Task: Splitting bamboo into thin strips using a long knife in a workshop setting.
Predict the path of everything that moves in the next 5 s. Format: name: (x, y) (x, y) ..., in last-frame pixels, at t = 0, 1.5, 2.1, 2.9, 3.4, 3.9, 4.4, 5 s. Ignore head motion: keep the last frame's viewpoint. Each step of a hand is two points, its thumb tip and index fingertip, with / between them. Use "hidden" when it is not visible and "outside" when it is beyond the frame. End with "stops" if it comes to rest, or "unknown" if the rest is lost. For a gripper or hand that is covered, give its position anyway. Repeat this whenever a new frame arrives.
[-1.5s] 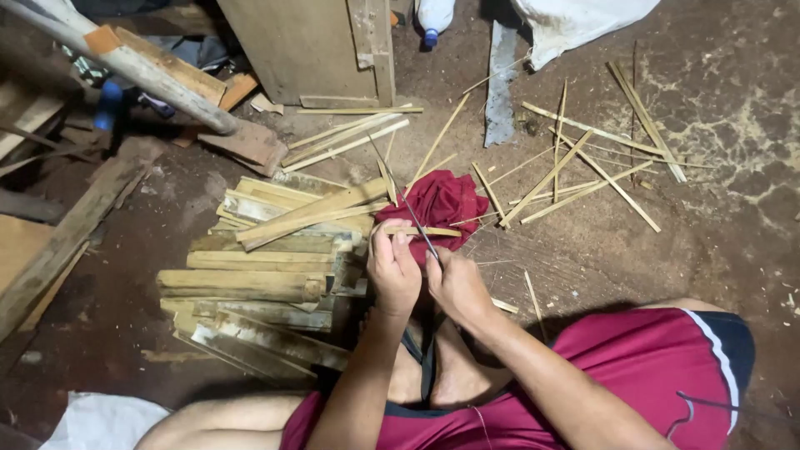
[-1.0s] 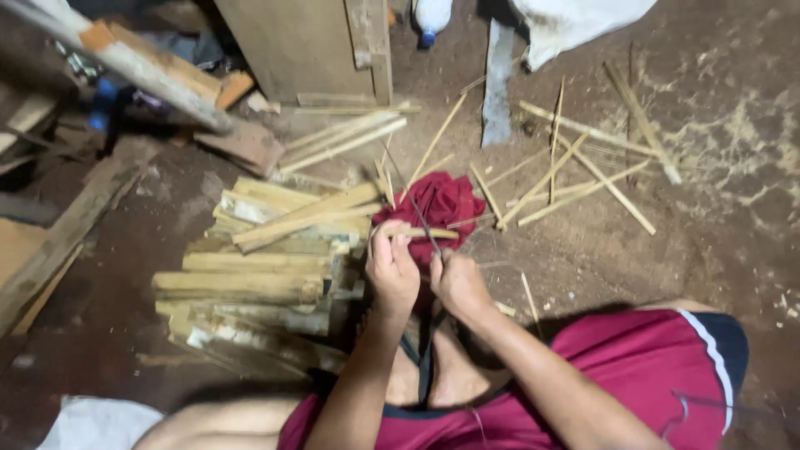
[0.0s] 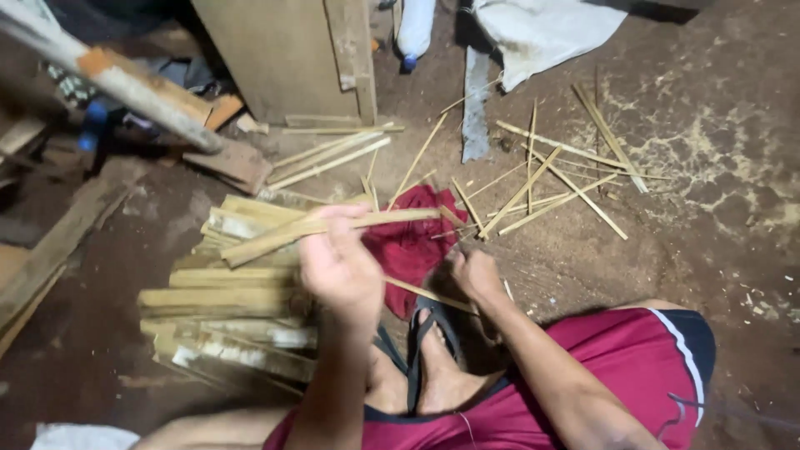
long knife: (460, 244) (436, 206) (437, 215) (594, 167) (518, 219) (467, 222) (474, 232) (451, 245)
narrow bamboo piece: (375, 219) (431, 240) (428, 237) (402, 238) (378, 228) (373, 228) hidden hidden
thin bamboo strip: (322, 225) (322, 225) (322, 225) (322, 225) (322, 225) (322, 225) (322, 225) (296, 234)
thin bamboo strip: hidden hidden hidden (510, 205) (547, 175) stops
left hand: (339, 209)/(354, 204) (436, 246)/(442, 229) (435, 237)/(428, 219) (384, 207)/(411, 239) (363, 213)/(368, 215) (381, 224)/(379, 221) (366, 222)/(369, 221) (236, 254)/(226, 257)
right hand: (458, 255)/(461, 267) (454, 251)/(443, 267) (449, 253)/(433, 242) (583, 185)/(581, 184) (499, 229)/(509, 246) (458, 232)/(462, 253) (466, 245)/(466, 255) (446, 263)/(449, 274)

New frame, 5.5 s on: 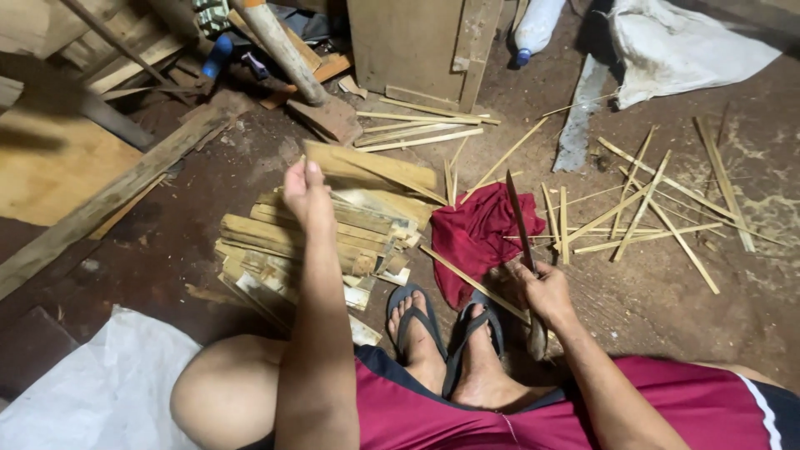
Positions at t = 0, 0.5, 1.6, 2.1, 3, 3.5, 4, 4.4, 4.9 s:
long knife: (525, 250) (575, 197) (607, 168) (550, 188) (545, 226) (517, 225) (605, 227) (526, 269) (532, 225)
wide bamboo slat: (371, 167) (393, 151) (501, 208) (497, 214) (520, 231) (525, 214) (514, 213) (486, 162) (491, 233)
thin bamboo strip: (390, 176) (538, 104) (579, 140) stops
thin bamboo strip: hidden hidden hidden hidden hidden hidden (608, 215) (588, 238) (588, 238)
left hand: (309, 163)/(307, 159) (283, 152)/(285, 150) (520, 194)/(513, 175) (499, 205)/(496, 198) (603, 48)/outside (530, 187)/(536, 203) (516, 179)/(519, 187) (442, 90)/(458, 97) (488, 207)/(498, 213)
right hand: (515, 267)/(515, 279) (548, 210)/(545, 223) (587, 215)/(624, 173) (546, 266)/(539, 269) (536, 275)/(540, 289) (504, 273)/(509, 282) (588, 241)/(593, 258) (520, 297)/(521, 310) (528, 285)/(530, 268)

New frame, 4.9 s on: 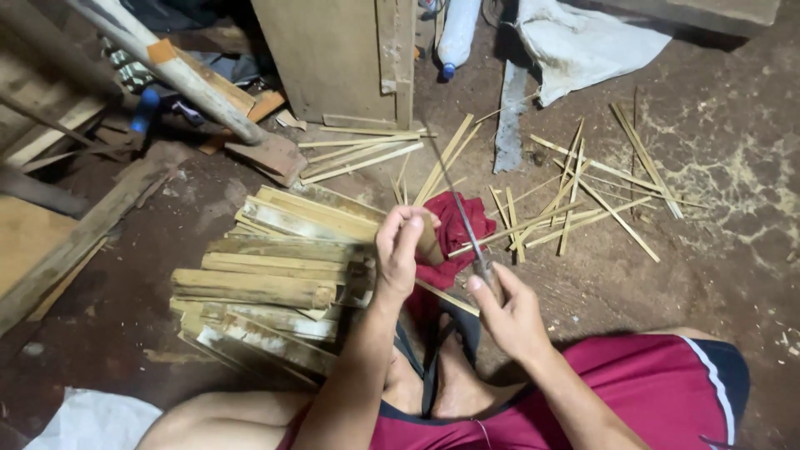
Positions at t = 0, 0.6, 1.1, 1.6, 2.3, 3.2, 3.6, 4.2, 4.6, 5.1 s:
long knife: (466, 225) (421, 219) (428, 222) (445, 246) (443, 229) (432, 240) (445, 248) (452, 248) (490, 260) (478, 268)
wide bamboo slat: (424, 240) (417, 244) (423, 254) (433, 246) (428, 252) (429, 257) (435, 243) (435, 249) (426, 248) (399, 235)
left hand: (418, 216)/(430, 220) (436, 235)/(440, 233) (429, 224)/(408, 202) (432, 185)/(442, 164) (437, 242)/(437, 242) (399, 133)/(386, 98) (444, 184)/(450, 170) (473, 210)/(463, 186) (423, 218)/(431, 219) (370, 189)/(381, 192)
right hand: (473, 282)/(473, 266) (441, 292)/(447, 260) (447, 292)/(451, 272) (449, 291)/(456, 288) (454, 289)/(459, 263) (448, 303)/(453, 305) (447, 288)/(457, 295) (460, 283)/(474, 279) (476, 271)/(482, 282) (471, 290)/(480, 303)

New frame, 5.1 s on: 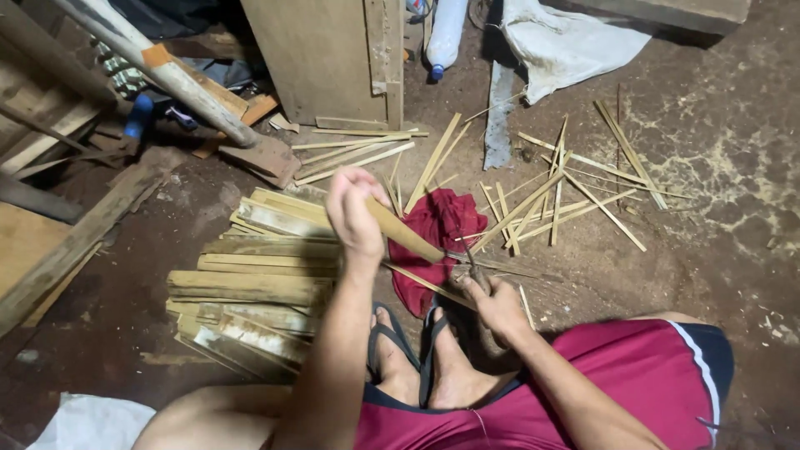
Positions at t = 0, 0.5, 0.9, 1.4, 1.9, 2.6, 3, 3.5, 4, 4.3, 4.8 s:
long knife: (471, 260) (456, 225) (423, 218) (425, 224) (434, 232) (419, 214) (420, 214) (439, 238) (439, 230) (519, 227) (465, 265)
wide bamboo slat: (394, 226) (427, 240) (417, 241) (431, 248) (430, 242) (421, 239) (421, 239) (435, 239) (436, 232) (432, 239) (394, 212)
left hand: (365, 181)/(375, 184) (420, 221)/(419, 218) (425, 230)/(425, 234) (395, 196)/(379, 178) (414, 203)/(411, 199) (426, 235)/(430, 238) (427, 236)/(429, 240) (443, 176)/(442, 148) (460, 207)/(461, 196) (432, 218)/(438, 204) (348, 159)/(362, 157)
right hand: (465, 282)/(474, 295) (461, 272)/(461, 264) (441, 282)/(446, 248) (447, 288)/(452, 273) (452, 287)/(463, 286) (440, 284)/(445, 253) (440, 286)/(446, 255) (449, 286)/(460, 293) (463, 282)/(473, 265) (506, 242)/(518, 249) (470, 300)/(481, 312)

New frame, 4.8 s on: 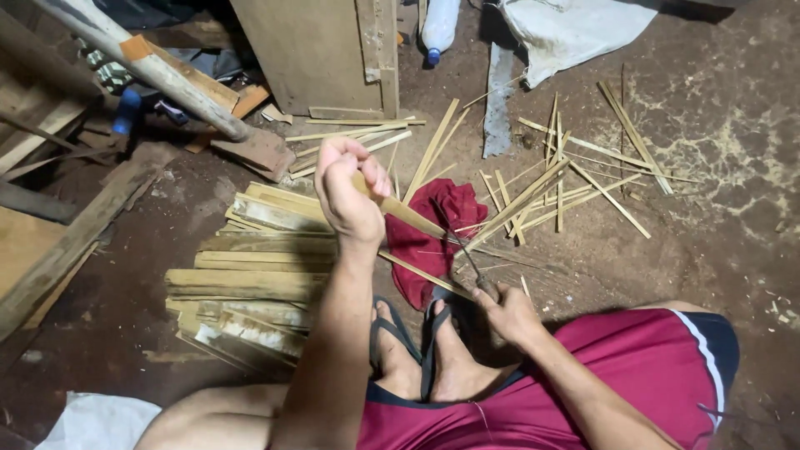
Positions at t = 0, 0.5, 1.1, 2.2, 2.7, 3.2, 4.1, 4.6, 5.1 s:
long knife: (470, 260) (464, 215) (428, 202) (442, 232) (443, 210) (438, 195) (445, 206) (453, 227) (435, 224)
wide bamboo slat: (398, 209) (433, 233) (426, 227) (439, 235) (433, 228) (439, 228) (454, 240) (453, 230) (430, 224)
left hand: (350, 155)/(364, 152) (430, 208)/(422, 208) (430, 225)/(437, 225) (459, 170)/(460, 140) (437, 216)/(440, 219) (446, 226)/(449, 229) (444, 224)/(436, 203) (453, 173)/(458, 157) (436, 200)/(432, 206)
right hand: (475, 295)/(486, 307) (466, 266)/(468, 263) (447, 273)/(452, 244) (451, 283)/(460, 280) (455, 277)/(456, 272) (453, 276)/(464, 246) (463, 281)/(468, 275) (459, 282)/(468, 285) (450, 271)/(467, 272)

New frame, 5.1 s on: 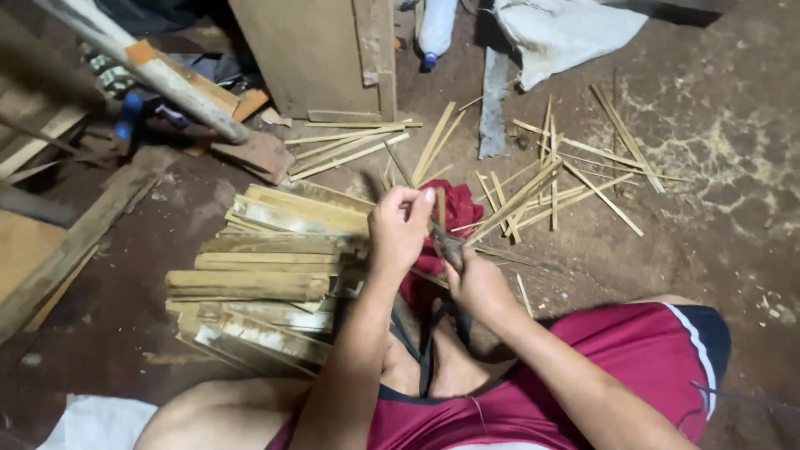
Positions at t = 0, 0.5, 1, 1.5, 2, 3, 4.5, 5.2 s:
long knife: (430, 220) (469, 256) (465, 218) (433, 199) (453, 227) (457, 267) (458, 198) (465, 190)
wide bamboo slat: (425, 219) (430, 221) (435, 223) (436, 230) (451, 237) (407, 207) (454, 235) (467, 238)
left hand: (430, 195)/(427, 201) (427, 201)/(428, 201) (429, 220)/(427, 214) (447, 223)/(447, 225) (467, 120)/(475, 102) (412, 140)/(407, 140) (457, 244)/(462, 230) (461, 240)/(475, 227)
right hand: (446, 266)/(462, 267) (464, 284)/(476, 299) (475, 284)/(474, 278) (444, 271)/(453, 243) (448, 278)/(454, 268) (455, 306)/(467, 294) (476, 248)/(455, 246) (482, 254)/(474, 222)

